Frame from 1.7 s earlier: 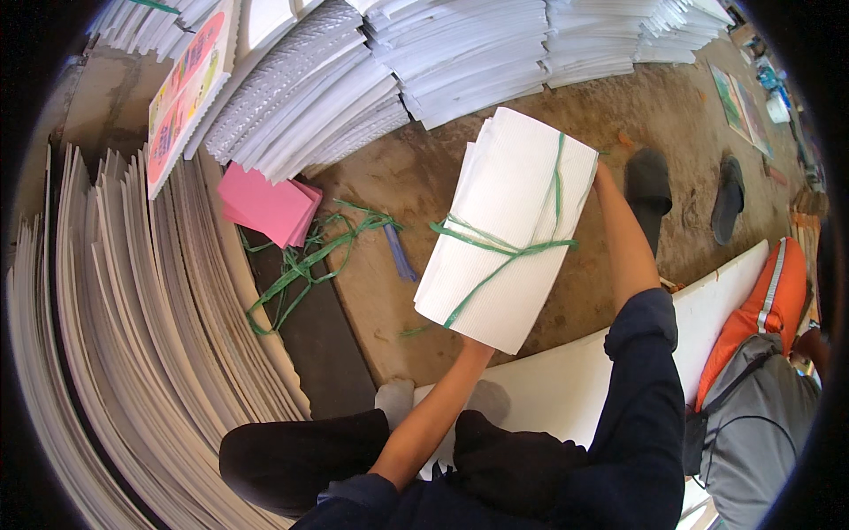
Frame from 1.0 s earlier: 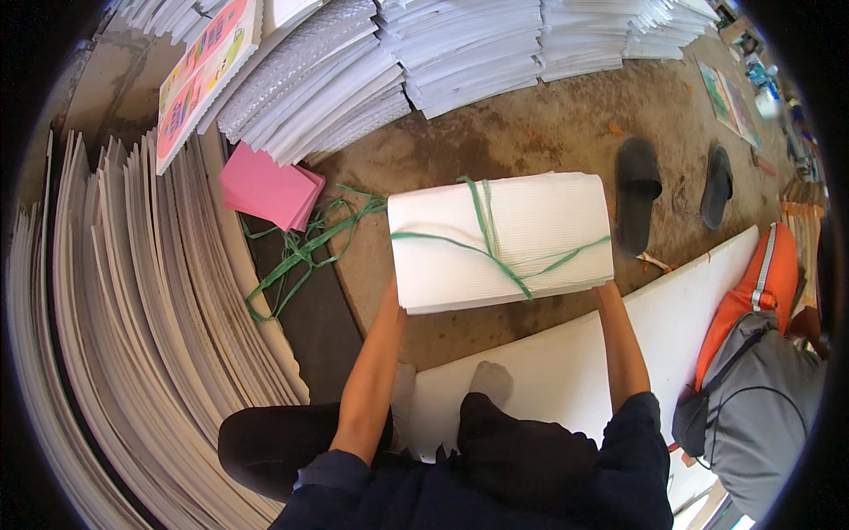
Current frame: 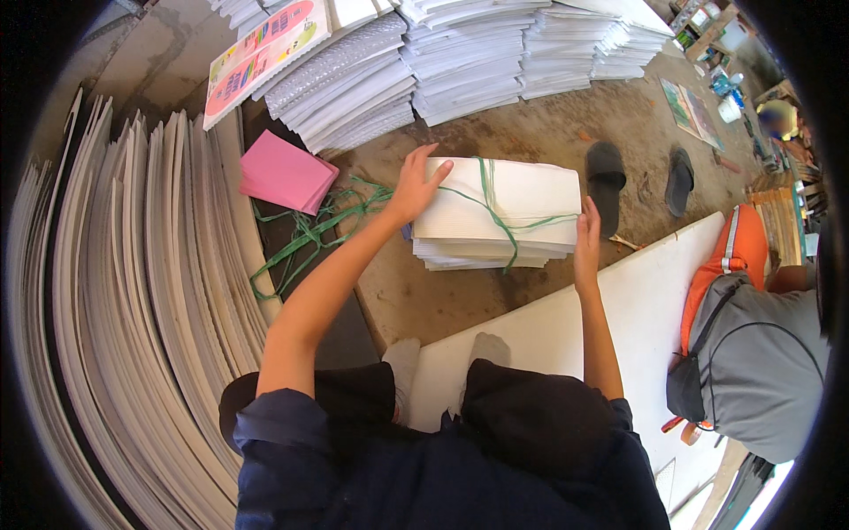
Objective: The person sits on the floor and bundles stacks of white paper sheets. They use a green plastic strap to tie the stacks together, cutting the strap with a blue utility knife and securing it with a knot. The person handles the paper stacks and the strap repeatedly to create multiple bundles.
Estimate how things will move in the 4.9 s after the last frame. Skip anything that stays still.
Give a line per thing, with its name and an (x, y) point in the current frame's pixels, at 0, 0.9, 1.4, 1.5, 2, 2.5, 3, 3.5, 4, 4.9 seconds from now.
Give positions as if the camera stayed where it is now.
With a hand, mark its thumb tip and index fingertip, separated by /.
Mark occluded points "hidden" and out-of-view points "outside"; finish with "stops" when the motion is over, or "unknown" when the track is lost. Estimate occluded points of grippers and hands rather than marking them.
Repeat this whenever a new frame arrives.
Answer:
green plastic strap: (496, 215) (503, 216) (499, 215) (502, 217) (499, 216) (514, 198) (529, 192) (534, 199) (531, 204) (511, 200)
left hand: (453, 173)/(432, 141) (410, 228)/(415, 211) (454, 246)/(433, 197) (452, 244)/(433, 197) (473, 221)/(469, 209) (487, 185)/(478, 151) (446, 190)/(431, 154) (453, 187)/(440, 160) (450, 186)/(438, 166) (399, 188)/(393, 205)
right hand: (580, 214)/(587, 198) (605, 219)/(586, 210) (584, 232)/(589, 218) (584, 233)/(594, 214) (536, 239)/(537, 217) (568, 202)/(568, 208) (577, 245)/(577, 253) (564, 254)/(583, 212) (567, 244)/(585, 232) (592, 197)/(594, 205)

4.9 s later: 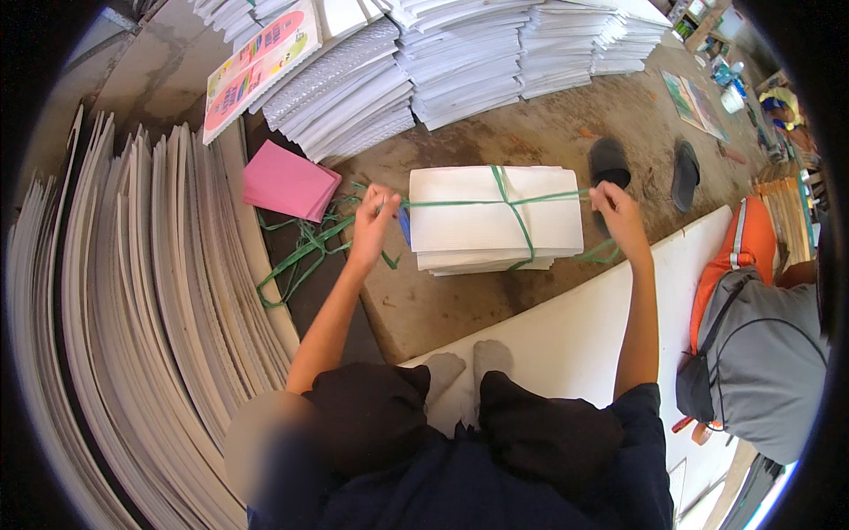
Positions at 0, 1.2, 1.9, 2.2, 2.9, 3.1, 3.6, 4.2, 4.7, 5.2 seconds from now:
green plastic strap: (508, 203) (507, 213) (492, 239) (518, 224) (508, 224) (511, 218) (496, 182) (513, 182) (516, 186) (505, 187)
left hand: (394, 196)/(390, 213) (402, 206)/(405, 223) (383, 186)/(385, 206) (387, 166)/(388, 187) (441, 230)/(433, 220) (446, 212)/(442, 198) (488, 173)/(480, 169) (490, 192)/(490, 184) (498, 189)/(500, 183) (495, 185)/(494, 181)
right hand: (591, 196)/(594, 204) (595, 202)/(590, 213) (549, 244)/(541, 260) (600, 188)/(593, 207) (606, 224)/(610, 240) (605, 214)/(596, 233) (580, 171)/(561, 178) (633, 174)/(634, 193) (533, 200)/(536, 187) (517, 203)/(516, 203)

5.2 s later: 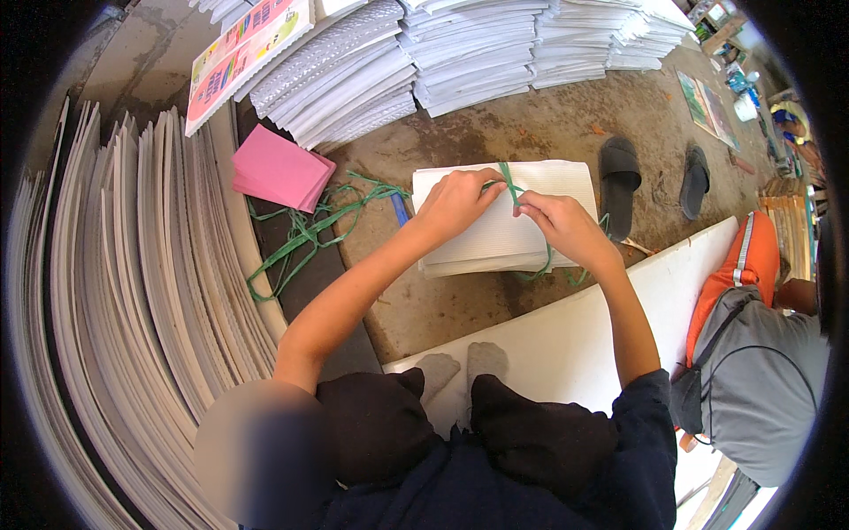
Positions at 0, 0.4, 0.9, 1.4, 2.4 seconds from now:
stack of white paper sheets: (504, 216) (504, 216) (504, 216) (501, 220) (502, 237)
green plastic strap: (513, 191) (510, 197) (516, 204) (512, 212) (513, 228)
left hand: (503, 188)/(501, 182) (474, 189)/(454, 197) (422, 204)/(402, 216) (405, 213)/(385, 224) (423, 252)/(425, 247)
right hand: (526, 210)/(524, 210) (556, 203)/(567, 212) (590, 205)/(598, 211) (597, 210)/(608, 218) (569, 249)/(563, 242)

